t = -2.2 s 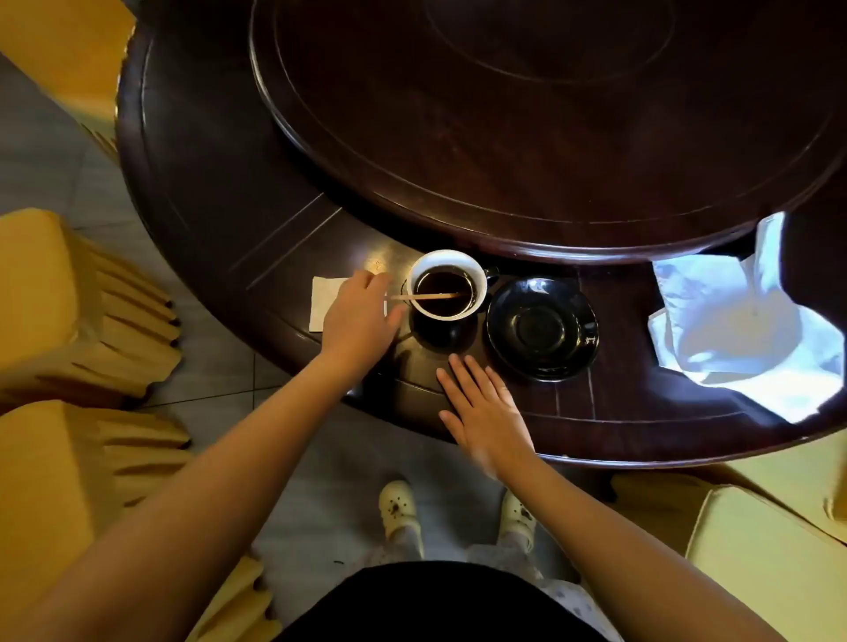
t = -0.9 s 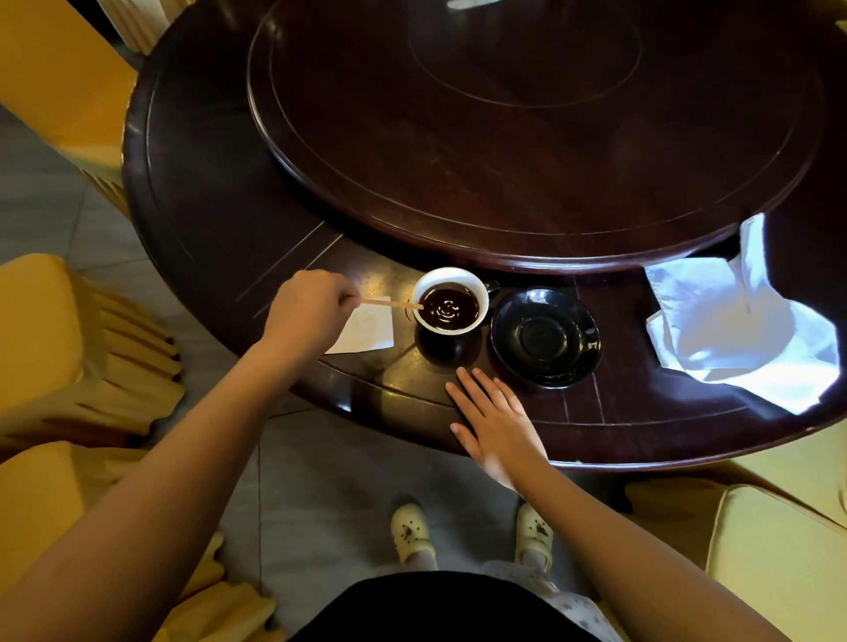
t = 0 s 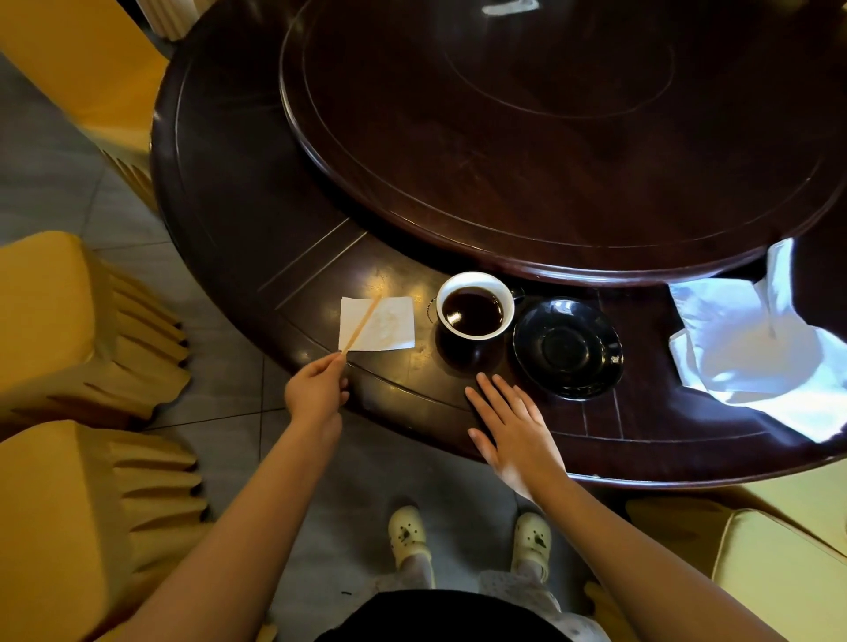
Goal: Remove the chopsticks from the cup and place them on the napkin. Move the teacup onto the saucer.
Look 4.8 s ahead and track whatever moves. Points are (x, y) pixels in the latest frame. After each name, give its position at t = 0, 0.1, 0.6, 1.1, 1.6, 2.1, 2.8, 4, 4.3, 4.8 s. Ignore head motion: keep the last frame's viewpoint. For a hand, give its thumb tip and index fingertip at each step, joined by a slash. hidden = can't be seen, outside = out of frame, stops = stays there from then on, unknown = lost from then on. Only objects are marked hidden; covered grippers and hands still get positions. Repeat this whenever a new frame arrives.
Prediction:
thin wooden stick: (361, 324) (360, 330) (368, 349) (373, 348) (378, 354) stops
black teacup with white interior: (474, 315) (474, 315) (474, 315) (474, 315) (474, 315) (474, 315) (479, 311) (567, 333) (577, 340) (596, 334)
left hand: (342, 357)/(343, 354) (347, 362)/(349, 361) (368, 383)/(367, 380) (381, 375)/(372, 368) (461, 397)/(438, 362) (464, 390)/(437, 363) (462, 391)/(435, 356) (462, 389)/(433, 354) (463, 389)/(432, 356) (470, 388)/(433, 354)
right hand: (473, 427)/(476, 389) (473, 425)/(477, 390) (472, 426)/(476, 391) (472, 428)/(474, 392) (495, 377)/(483, 363) (521, 299)/(508, 282) (510, 304)/(522, 303) (603, 341)/(604, 346) (610, 354)/(609, 358) (617, 349)/(623, 349)

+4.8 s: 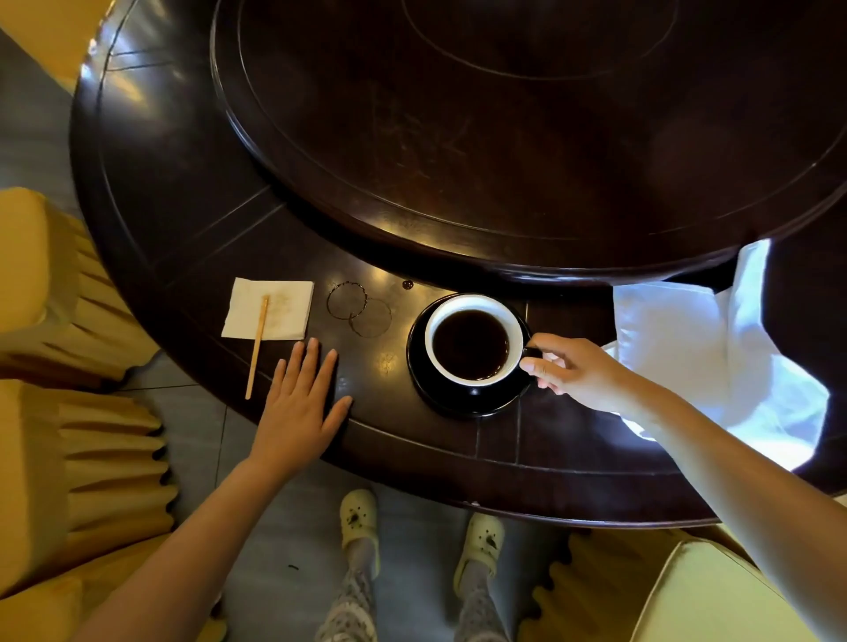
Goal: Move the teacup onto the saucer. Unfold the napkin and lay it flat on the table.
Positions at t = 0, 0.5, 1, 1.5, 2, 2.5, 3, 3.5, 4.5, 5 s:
white cloth napkin: (719, 361) (719, 361) (719, 361) (685, 367) (690, 368) (714, 381) (764, 278) (744, 290) outside outside
left hand: (349, 392)/(323, 348) (434, 432)/(399, 394) (532, 516)/(517, 464) (551, 494)/(539, 454) (629, 444)/(644, 423) (795, 347)/(784, 344) (690, 229)/(693, 234) outside outside outside
right hand: (520, 362)/(519, 364) (519, 362)/(524, 365) (624, 385)/(627, 359) (644, 435)/(643, 413) (672, 454)/(666, 447) outside outside outside outside outside

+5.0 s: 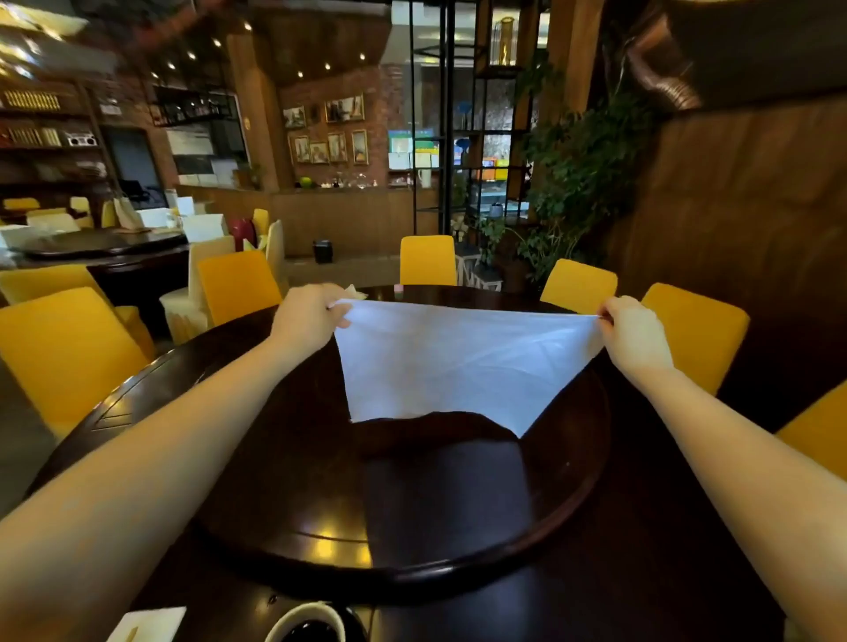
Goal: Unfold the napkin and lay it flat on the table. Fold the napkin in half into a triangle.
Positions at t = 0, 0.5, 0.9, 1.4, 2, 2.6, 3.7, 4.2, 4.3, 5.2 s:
white cloth napkin: (457, 361) (468, 531) outside outside outside outside (526, 637) (525, 638) (526, 640) outside
left hand: (348, 299)/(350, 300) (350, 592)/(351, 600) outside outside outside outside (468, 536)/(449, 511) (406, 533)/(397, 514) (396, 542)/(392, 525) outside
right hand: (607, 317)/(605, 325) (655, 551)/(648, 549) outside outside outside (610, 619)/(615, 582) (482, 544)/(469, 514) (564, 514)/(567, 484) (576, 533)/(576, 502) outside

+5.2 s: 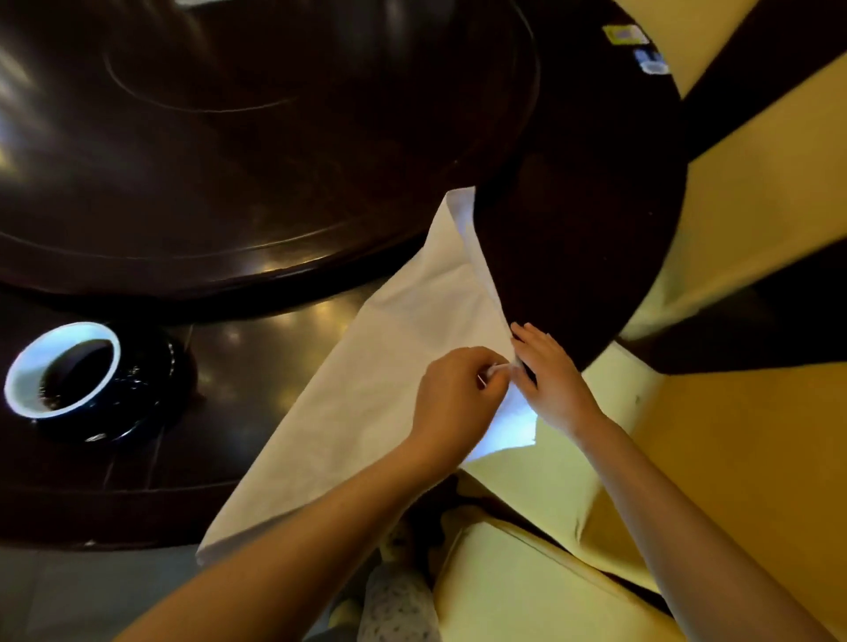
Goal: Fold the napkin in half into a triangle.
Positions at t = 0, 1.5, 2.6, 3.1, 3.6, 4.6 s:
white cloth napkin: (390, 377) (405, 402) (404, 413) (403, 397) (392, 393) (424, 355)
left hand: (504, 365)/(510, 371) (506, 464)/(505, 465) (310, 427)/(312, 369) (328, 364)/(321, 344) (315, 355)/(315, 350) (395, 313)/(383, 280)
right hand: (510, 363)/(506, 336) (554, 452)/(532, 450) (506, 494)/(498, 507) (501, 412)/(499, 398) (402, 303)/(384, 291) (469, 280)/(471, 251)

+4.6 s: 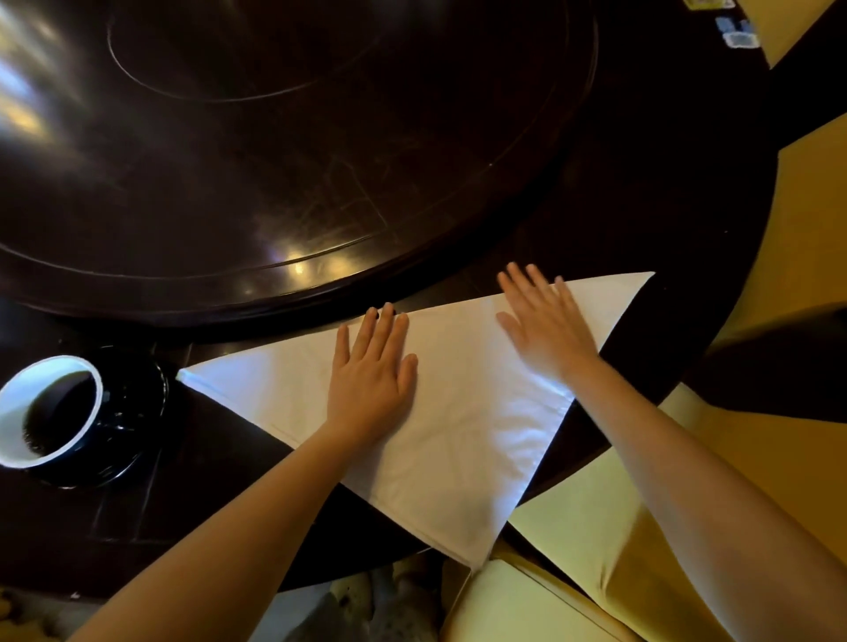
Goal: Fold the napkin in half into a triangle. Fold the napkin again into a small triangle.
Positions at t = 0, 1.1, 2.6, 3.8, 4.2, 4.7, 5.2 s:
white cloth napkin: (443, 397) (439, 411) (415, 436) (409, 427) (402, 419) (396, 420) (419, 443)
left hand: (412, 351)/(401, 309) (439, 346)/(428, 304) (435, 359)/(453, 322) (451, 375)/(451, 323) (405, 337)/(401, 296) (317, 343)/(306, 337) (370, 418)/(383, 402)
right hand: (500, 313)/(505, 273) (649, 277)/(648, 274) (498, 523)/(493, 535) (447, 408)/(484, 361) (442, 411)/(474, 359) (460, 405)/(474, 359) (461, 405)/(474, 360)

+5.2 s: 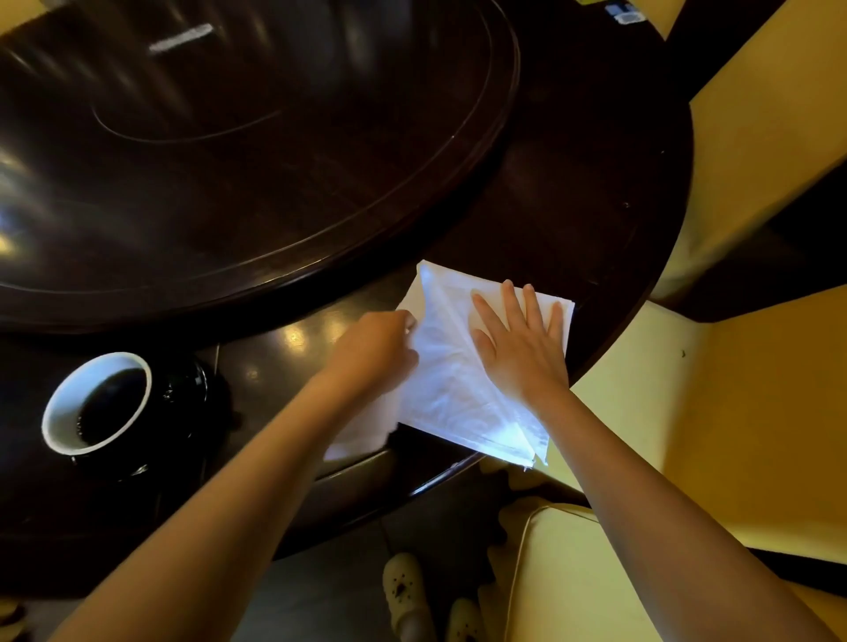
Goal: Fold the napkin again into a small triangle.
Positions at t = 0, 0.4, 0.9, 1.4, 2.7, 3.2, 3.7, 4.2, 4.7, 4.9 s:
white cloth napkin: (450, 368) (471, 367) (464, 358) (468, 361) (472, 363) (471, 358) (458, 338) (450, 326) (457, 324) (457, 325)
left hand: (401, 345)/(410, 334) (476, 344)/(462, 322) (413, 261)/(409, 273) (420, 264)/(418, 267) (431, 250)/(428, 258) (436, 253)/(436, 260) (428, 243)/(427, 245) (419, 233)/(414, 211) (444, 292)/(437, 253) (445, 272)/(434, 240)
right hand: (478, 328)/(481, 289) (480, 328)/(479, 294) (480, 397)/(480, 388) (509, 434)/(519, 429) (513, 445)/(523, 455) (514, 449)/(515, 455) (530, 406)/(510, 436) (538, 361)/(537, 362) (446, 407)/(455, 357) (437, 414)/(447, 359)

